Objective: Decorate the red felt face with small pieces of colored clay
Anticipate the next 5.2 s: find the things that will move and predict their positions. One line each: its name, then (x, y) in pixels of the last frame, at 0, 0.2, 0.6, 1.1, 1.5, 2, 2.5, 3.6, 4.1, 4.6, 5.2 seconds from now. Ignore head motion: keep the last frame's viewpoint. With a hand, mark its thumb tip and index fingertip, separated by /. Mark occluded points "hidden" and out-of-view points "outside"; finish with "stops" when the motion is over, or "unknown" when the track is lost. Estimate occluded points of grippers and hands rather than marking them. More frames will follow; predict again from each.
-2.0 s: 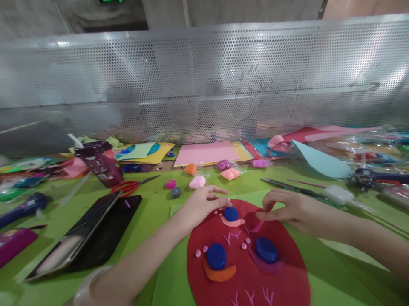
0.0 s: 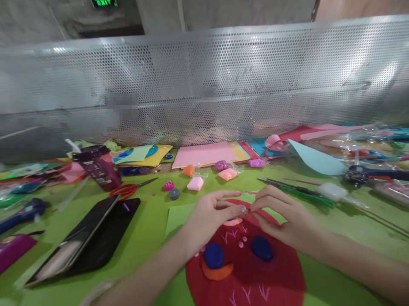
tiny pink clay piece: (247, 209) (248, 212) (248, 213) (247, 213) (248, 212) (247, 213) (247, 213) (221, 195) stops
left hand: (247, 208)/(241, 193) (248, 212)/(243, 196) (249, 212)/(245, 198) (249, 212)/(245, 198) (249, 211)/(245, 199) (251, 212)/(246, 199) (250, 212)/(246, 199) (223, 194)/(220, 193) stops
right hand: (258, 211)/(252, 214) (258, 212)/(252, 216) (257, 214)/(252, 218) (256, 216)/(249, 217) (258, 213)/(251, 216) (258, 216)/(248, 215) (258, 216)/(250, 219) (257, 185)/(244, 183) (262, 185)/(243, 180) (262, 186)/(245, 180) (266, 190)/(247, 182)

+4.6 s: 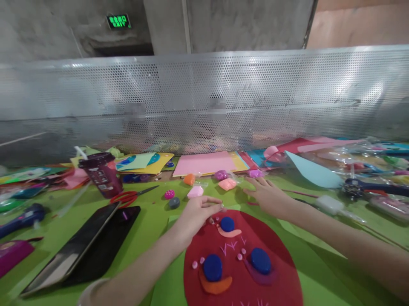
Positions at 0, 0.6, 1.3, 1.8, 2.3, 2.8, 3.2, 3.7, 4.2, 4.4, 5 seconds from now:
tiny pink clay piece: (222, 206) (223, 206) (224, 208) (224, 207) (224, 207) (213, 193) (213, 193) (224, 198) (224, 199) (225, 200) (232, 207)
left hand: (224, 205)/(222, 203) (225, 205)/(223, 203) (224, 206)/(223, 204) (224, 206)/(224, 204) (223, 206)/(223, 204) (214, 193)/(213, 194) (215, 192)/(213, 192) (224, 198)/(224, 192) (227, 199)/(227, 194) (227, 200)/(228, 194) (233, 206)/(232, 193)
right hand: (261, 197)/(244, 190) (265, 200)/(246, 192) (268, 202)/(248, 195) (271, 200)/(247, 193) unknown

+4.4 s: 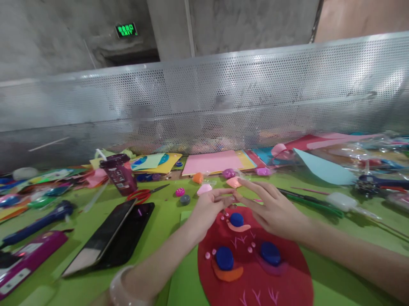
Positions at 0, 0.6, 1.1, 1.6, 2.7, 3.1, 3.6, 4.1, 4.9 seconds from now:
tiny pink clay piece: (234, 196) (241, 203) (242, 205) (242, 207) (243, 207) (241, 207) (241, 204) (239, 205) (230, 193)
left hand: (236, 197)/(236, 191) (242, 202)/(240, 190) (242, 205)/(241, 190) (245, 207)/(243, 191) (244, 208)/(241, 194) (243, 207)/(237, 192) (241, 205)/(237, 191) (242, 205)/(237, 194) (231, 189)/(233, 205)
right hand: (256, 205)/(236, 195) (247, 206)/(240, 201) (247, 205)/(241, 203) (248, 207)/(243, 208) (250, 207)/(245, 209) (249, 208)/(244, 211) (250, 208)/(243, 207) (248, 208)/(242, 208) (252, 196)/(248, 200)

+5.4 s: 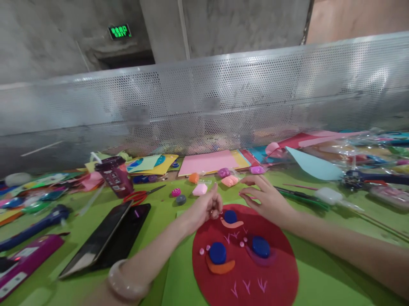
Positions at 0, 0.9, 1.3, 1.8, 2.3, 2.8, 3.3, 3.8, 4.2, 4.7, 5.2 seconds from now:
left hand: (217, 183)/(220, 209) (219, 181)/(220, 207) (215, 175)/(222, 201) (212, 172)/(222, 200) (217, 174)/(224, 202) (225, 180)/(226, 208) (223, 181)/(227, 208) (237, 200)/(236, 201) (238, 202)/(236, 203) (236, 201)/(235, 201) (234, 198)/(231, 200)
right hand: (244, 193)/(240, 196) (243, 195)/(241, 198) (243, 195)/(241, 198) (242, 195)/(240, 199) (243, 196)/(240, 200) (242, 199)/(239, 201) (241, 199)/(239, 201) (242, 204)/(236, 203) (243, 203)/(238, 202) (244, 202)/(238, 204) (244, 198)/(242, 200)

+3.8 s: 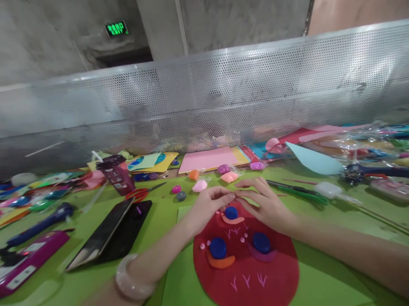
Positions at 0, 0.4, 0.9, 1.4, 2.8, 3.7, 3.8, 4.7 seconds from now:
tiny pink clay piece: (235, 195) (236, 195) (234, 194) (230, 192) (220, 187) (228, 195) stops
left hand: (235, 195)/(234, 197) (236, 197)/(235, 198) (234, 196)/(233, 196) (232, 193)/(229, 196) (221, 187)/(219, 189) (228, 194)/(229, 197) (228, 194)/(229, 198) (231, 197)/(231, 201)
right hand: (240, 199)/(234, 198) (241, 198)/(236, 198) (242, 197)/(236, 199) (242, 193)/(240, 195) (227, 221)/(227, 227) (234, 195)/(230, 198) (235, 195)/(231, 198) (238, 197)/(232, 200)

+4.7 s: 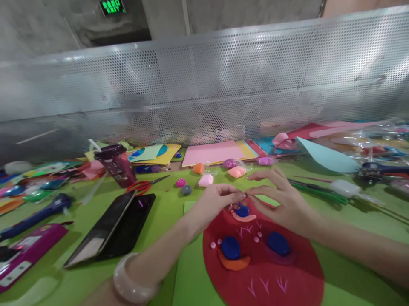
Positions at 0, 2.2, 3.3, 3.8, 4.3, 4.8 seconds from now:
gray-green clay lump: (186, 190) (186, 190) (186, 190) (187, 187) (220, 187) (243, 200)
left hand: (248, 195)/(245, 199) (235, 187)/(234, 192) (227, 178)/(229, 182) (195, 189)/(192, 188) (219, 178)/(226, 183) (245, 197)/(246, 195)
right hand: (255, 194)/(248, 197) (276, 200)/(246, 199) (257, 190)/(253, 191) (258, 181)/(256, 183) (259, 184)/(252, 183) (258, 201)/(250, 202)

